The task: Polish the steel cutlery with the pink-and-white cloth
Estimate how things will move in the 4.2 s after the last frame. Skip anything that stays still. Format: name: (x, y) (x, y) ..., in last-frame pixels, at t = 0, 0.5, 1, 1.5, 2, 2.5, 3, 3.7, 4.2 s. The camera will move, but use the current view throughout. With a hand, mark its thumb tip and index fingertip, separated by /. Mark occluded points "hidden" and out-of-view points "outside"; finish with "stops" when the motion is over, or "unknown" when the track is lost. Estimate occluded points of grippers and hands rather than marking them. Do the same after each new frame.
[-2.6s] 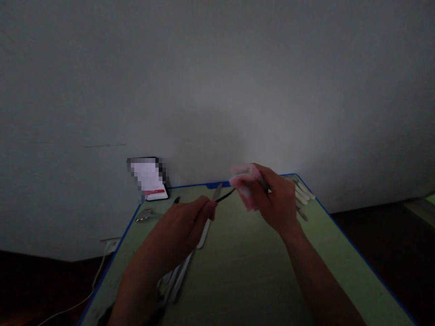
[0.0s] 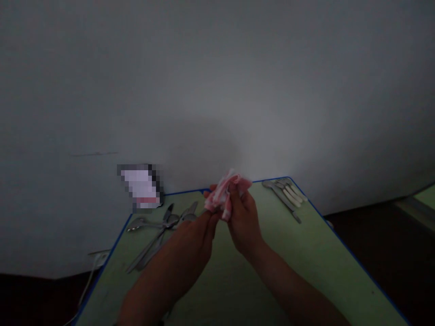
steel spoon: (218, 222) (222, 218) (218, 217) (221, 225) (231, 202) (220, 201) (219, 228) (224, 216) (233, 204)
pink-and-white cloth: (226, 194) (251, 199) (253, 203) (260, 215) (246, 180) (252, 175) (254, 215) (251, 182) (254, 183)
left hand: (216, 226)/(220, 233) (222, 230)/(220, 241) (210, 225)/(211, 229) (213, 231)/(211, 232) (231, 210)/(232, 195) (208, 218)/(213, 197) (208, 227)/(213, 225) (210, 225)/(223, 235) (230, 216)/(216, 247)
right hand: (233, 184)/(214, 186) (250, 198)/(245, 197) (249, 204)/(245, 207) (255, 213)/(253, 216) (253, 170)/(240, 168) (254, 170)/(247, 168) (253, 219)/(246, 221) (258, 171)/(244, 171) (262, 173)/(242, 171)

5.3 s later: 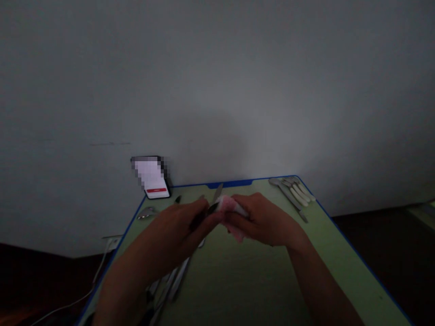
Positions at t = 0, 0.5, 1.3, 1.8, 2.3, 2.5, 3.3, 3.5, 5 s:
steel spoon: (217, 207) (243, 232) (233, 208) (233, 207) (226, 217) (227, 214) (225, 215) (225, 218) (218, 227)
pink-and-white cloth: (232, 215) (241, 229) (263, 211) (245, 211) (235, 223) (244, 222) (243, 227) (244, 228) (239, 234)
left hand: (217, 218)/(207, 225) (228, 221)/(222, 242) (193, 197)/(187, 226) (206, 198)/(206, 213) (219, 199)/(218, 207) (226, 223)/(225, 197) (227, 227)/(219, 193) (219, 225)/(219, 191) (207, 232)/(223, 201)
right hand: (226, 216)/(228, 223) (229, 234)/(235, 237) (257, 215)/(261, 216) (243, 216)/(239, 220) (231, 226)/(233, 227) (237, 228)/(237, 230) (235, 233)/(237, 236) (236, 236)/(240, 240) (233, 246)/(233, 241)

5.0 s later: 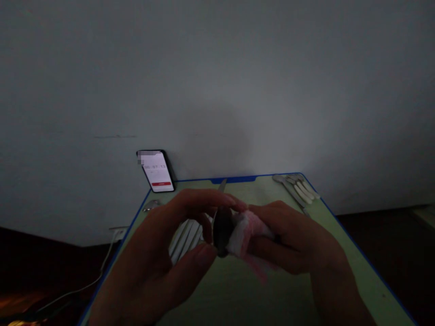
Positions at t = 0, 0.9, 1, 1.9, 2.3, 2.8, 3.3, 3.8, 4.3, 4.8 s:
steel spoon: (228, 231) (229, 240) (228, 241) (227, 242) (231, 229) (232, 209) (234, 201) (230, 217) (235, 216) (235, 219)
pink-and-white cloth: (248, 237) (250, 244) (250, 245) (249, 245) (249, 234) (252, 216) (274, 211) (282, 211) (290, 205) (293, 206)
left hand: (219, 238)/(236, 205) (220, 256)/(239, 209) (223, 257)/(241, 210) unknown
right hand: (243, 250)/(241, 244) (246, 256)/(243, 253) (245, 256)/(241, 251) (245, 254)/(236, 248) (245, 247)/(243, 243) (248, 225)/(246, 223) (270, 219)/(267, 219) (275, 218)/(273, 220) (279, 212)/(276, 209) (283, 216)/(276, 211)

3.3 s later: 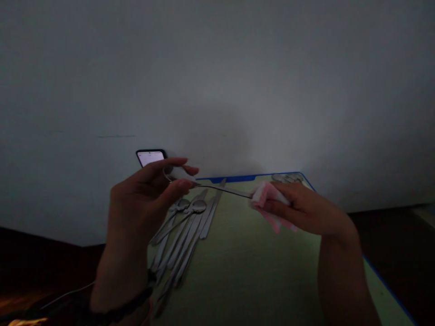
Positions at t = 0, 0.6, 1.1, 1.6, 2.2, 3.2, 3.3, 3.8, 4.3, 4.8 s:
steel spoon: (231, 192) (227, 207) (232, 207) (231, 207) (230, 204) (236, 207) (235, 206) (234, 207) (233, 207) (232, 211)
pink-and-white cloth: (269, 202) (277, 201) (284, 195) (286, 194) (282, 197) (267, 204) (264, 204) (260, 205) (257, 206) (260, 207)
left hand: (191, 178)/(187, 163) (203, 202)/(207, 212) unknown
right hand: (265, 209)/(263, 210) (269, 207)/(268, 210) (273, 202)/(271, 200) (276, 204)/(271, 201) (272, 205)/(270, 201) (261, 214)/(260, 210) (258, 213)/(259, 209) (252, 215)/(253, 212) stops

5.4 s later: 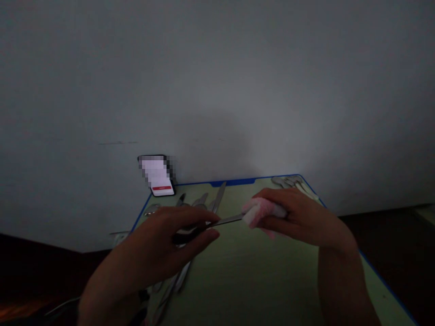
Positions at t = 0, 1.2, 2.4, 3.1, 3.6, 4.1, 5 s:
steel spoon: (229, 220) (230, 215) (237, 216) (242, 202) (234, 212) (230, 209) (230, 213)
pink-and-white cloth: (262, 213) (267, 207) (257, 214) (255, 215) (250, 220) (256, 216) (262, 205)
left hand: (213, 237)/(220, 226) (214, 226)/(221, 220) (231, 218)/(220, 226) (225, 194)/(223, 188) (234, 209)/(233, 213) (230, 207)/(231, 209) (232, 211)/(239, 211)
right hand: (255, 225)/(251, 214) (259, 220)/(254, 207) (247, 220)/(249, 221) (252, 215)/(250, 214) (245, 220)/(246, 221) (251, 209)/(250, 214) (265, 197)/(260, 198)

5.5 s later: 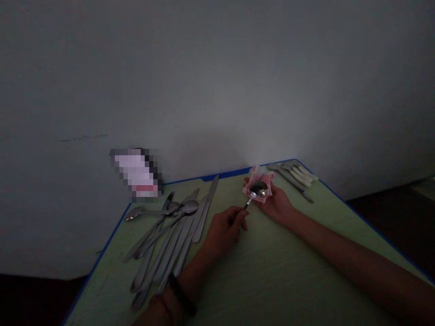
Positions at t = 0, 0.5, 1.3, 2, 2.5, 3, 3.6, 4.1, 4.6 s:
steel spoon: (245, 208) (236, 207) (245, 209) (246, 209) (242, 211) (248, 210) (247, 214) (258, 211) (252, 208)
pink-and-white cloth: (258, 185) (248, 189) (255, 188) (257, 190) (258, 191) (261, 185) (258, 188) (265, 185) (260, 186)
left hand: (246, 213)/(249, 217) (242, 211)/(244, 216) (244, 217)/(248, 218) (245, 219)/(241, 243) (246, 217)/(241, 242) (249, 226)/(238, 241) (249, 227)/(240, 242) (254, 238)/(250, 239) (248, 226)/(250, 231)
right hand: (265, 178)/(255, 176) (254, 189)/(250, 185) (256, 187)/(253, 187) unknown

